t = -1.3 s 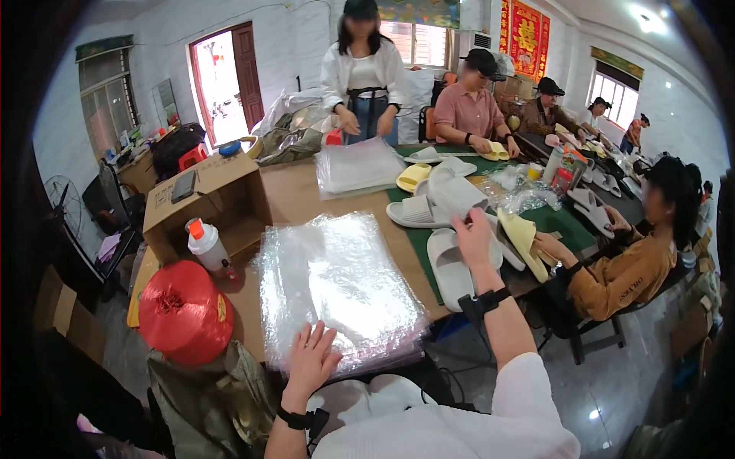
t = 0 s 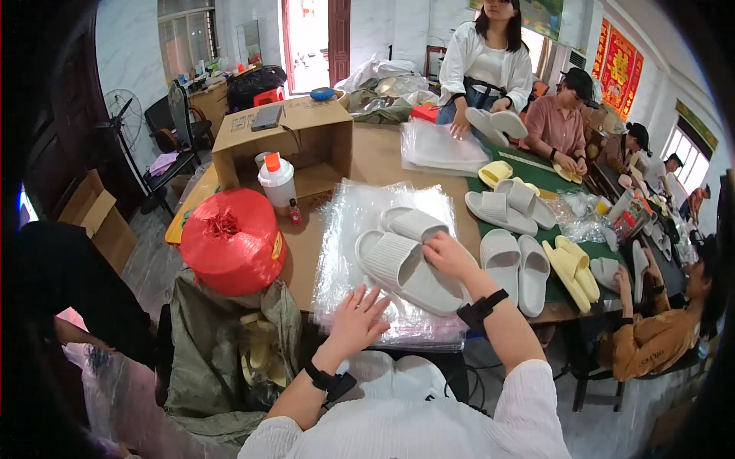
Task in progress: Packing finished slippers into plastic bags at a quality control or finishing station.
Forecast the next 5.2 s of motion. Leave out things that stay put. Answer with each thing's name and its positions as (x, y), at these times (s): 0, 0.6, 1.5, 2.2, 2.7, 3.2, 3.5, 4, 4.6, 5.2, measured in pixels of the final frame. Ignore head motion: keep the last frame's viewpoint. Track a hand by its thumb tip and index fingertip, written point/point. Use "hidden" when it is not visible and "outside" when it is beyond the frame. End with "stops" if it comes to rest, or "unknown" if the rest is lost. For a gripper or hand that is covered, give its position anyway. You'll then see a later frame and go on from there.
pair of light gray slippers: (411, 258) (441, 248) (451, 347) (418, 292) (407, 274) (405, 251) (407, 263) stops
right hand: (428, 248)/(430, 246) (463, 248)/(463, 248) (471, 352)/(473, 347) (426, 298)/(433, 298) (414, 282)/(420, 283) (389, 265)/(405, 251) (431, 330)/(435, 322) (462, 319)/(456, 298) (462, 330)/(459, 321) (474, 314)/(471, 314)

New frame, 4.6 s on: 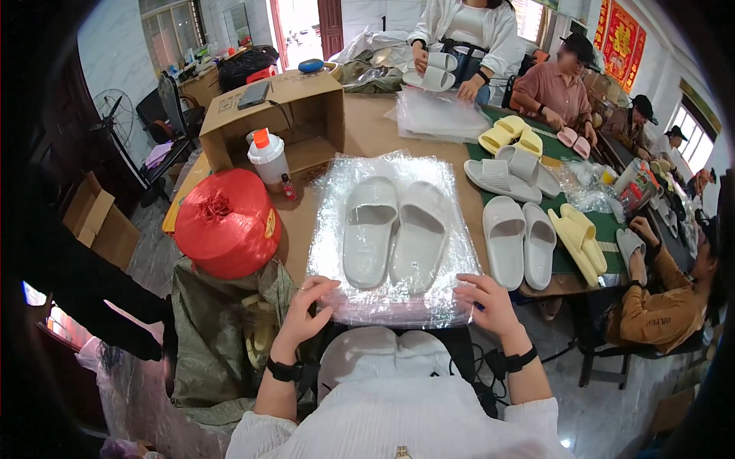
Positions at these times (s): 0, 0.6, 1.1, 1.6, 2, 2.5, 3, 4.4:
pair of light gray slippers: (395, 234) (395, 234) (395, 234) (395, 234) (395, 234) (406, 232) (410, 225) (192, 351)
clear plastic bag: (394, 239) (396, 236) (400, 235) (398, 233) (399, 231) (398, 230) (406, 223) (197, 352)
left hand: (326, 306)/(336, 285) (343, 312)/(352, 307) (368, 320)/(372, 294) (350, 276)/(355, 282) (366, 266)/(359, 276) (369, 268)/(348, 260) (373, 268)/(364, 256) (175, 383)/(169, 362)
right hand: (466, 303)/(462, 294) (478, 286)/(475, 286) (486, 263)/(477, 273) (481, 263)/(474, 271) (473, 264)/(476, 254) (429, 271)/(440, 257) (439, 269)/(468, 240) (451, 282)/(455, 267)

